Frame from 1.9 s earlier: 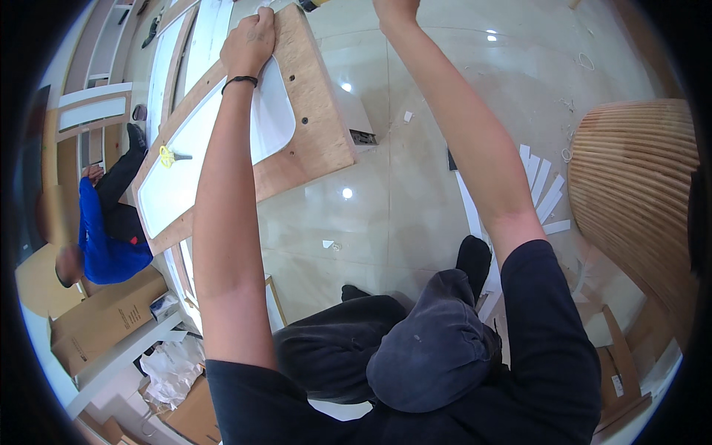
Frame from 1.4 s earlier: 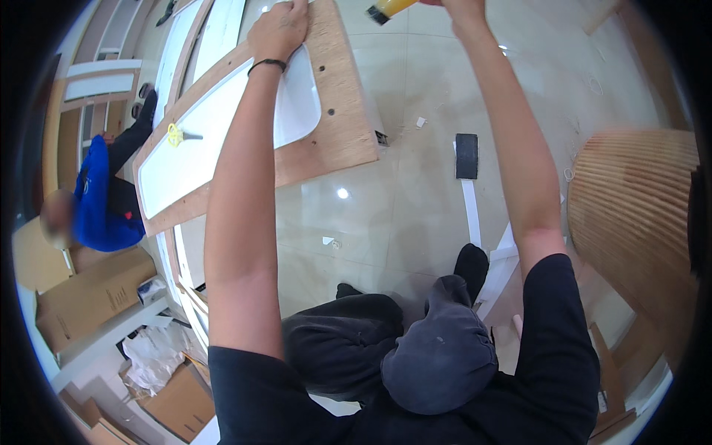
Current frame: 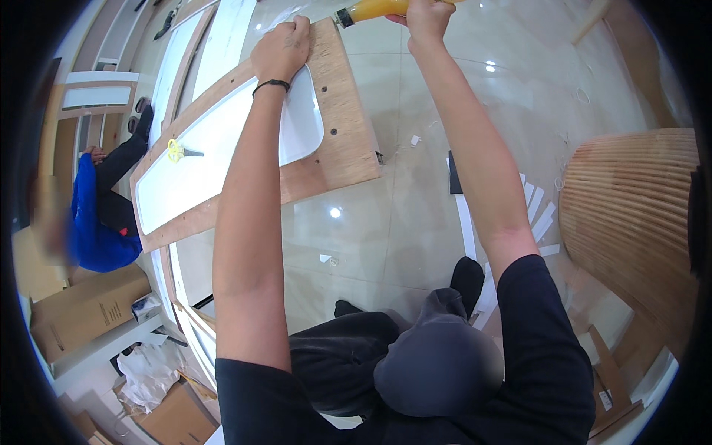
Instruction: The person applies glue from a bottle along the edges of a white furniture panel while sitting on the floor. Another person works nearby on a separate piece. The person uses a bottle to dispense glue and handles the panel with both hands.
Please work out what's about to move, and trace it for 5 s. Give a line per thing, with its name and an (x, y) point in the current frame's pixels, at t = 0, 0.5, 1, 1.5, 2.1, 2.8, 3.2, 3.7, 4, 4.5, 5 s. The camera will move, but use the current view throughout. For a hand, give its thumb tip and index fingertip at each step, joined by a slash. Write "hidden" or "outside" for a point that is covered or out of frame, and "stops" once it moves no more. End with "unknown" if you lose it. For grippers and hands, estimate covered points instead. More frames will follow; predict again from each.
yellow glue bottle with black cap: (395, 6) (398, 10) (388, 11) (387, 17) (382, 20) (351, 16) (350, 26) (343, 27) (395, 36) (410, 43) (414, 51)
left hand: (301, 18)/(298, 34) (297, 20)/(295, 37) (299, 18)/(290, 36) (294, 20)/(292, 35) (297, 19)/(292, 34) (292, 18)/(287, 34) (290, 31)/(285, 32) (289, 33)/(286, 32) (291, 21)/(285, 35) (292, 18)/(287, 34) (306, 24)/(299, 24)
right hand: outside outside outside outside outside outside outside outside (423, 6)/(446, 5) (426, 20)/(442, 17) (426, 35)/(429, 36)

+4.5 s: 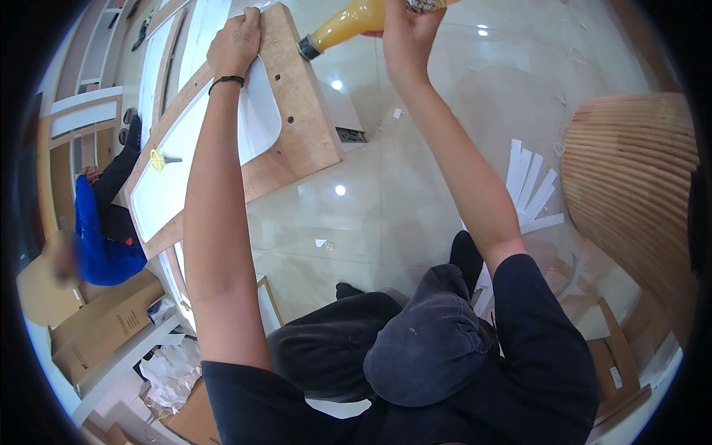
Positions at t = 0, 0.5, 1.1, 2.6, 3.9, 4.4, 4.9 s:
yellow glue bottle with black cap: (373, 12) (381, 20) (380, 19) (342, 22) (348, 40) (386, 54) (390, 55)
left hand: (248, 10)/(250, 26) (263, 13)/(259, 13) (260, 26)/(256, 20) (256, 20)/(252, 16) (253, 23)/(251, 21) (258, 17)/(255, 18) (259, 18)/(256, 18)
right hand: outside (389, 2)/(396, 3) outside outside outside (410, 24)/(409, 25) (412, 26)/(411, 27)

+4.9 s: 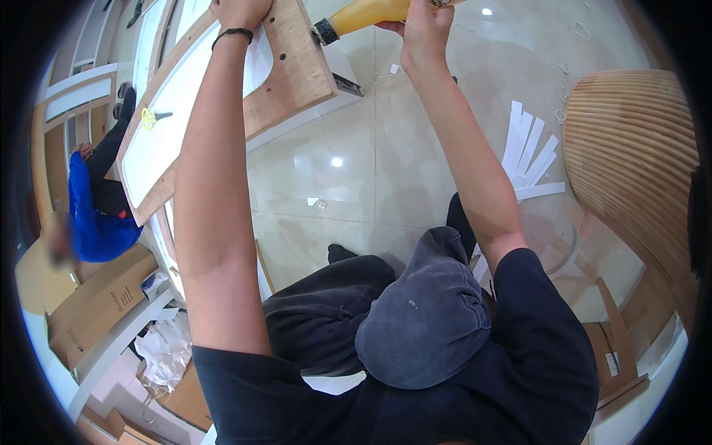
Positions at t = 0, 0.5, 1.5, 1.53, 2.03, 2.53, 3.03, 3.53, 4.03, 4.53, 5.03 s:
yellow glue bottle with black cap: (386, 7) (405, 17) (366, 10) (358, 9) (388, 24) (307, 5) (344, 22) (380, 19) (329, 15) (383, 25) (408, 39)
right hand: outside outside outside outside outside outside outside outside outside outside (430, 19)/(427, 17)

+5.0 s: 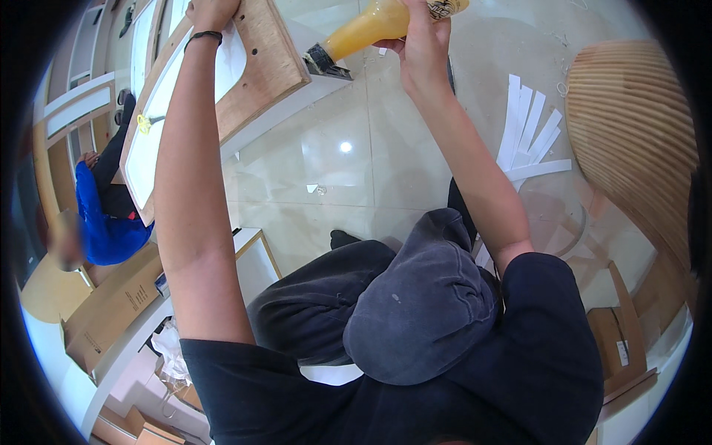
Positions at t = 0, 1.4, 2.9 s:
yellow glue bottle with black cap: (387, 18) (355, 13) outside

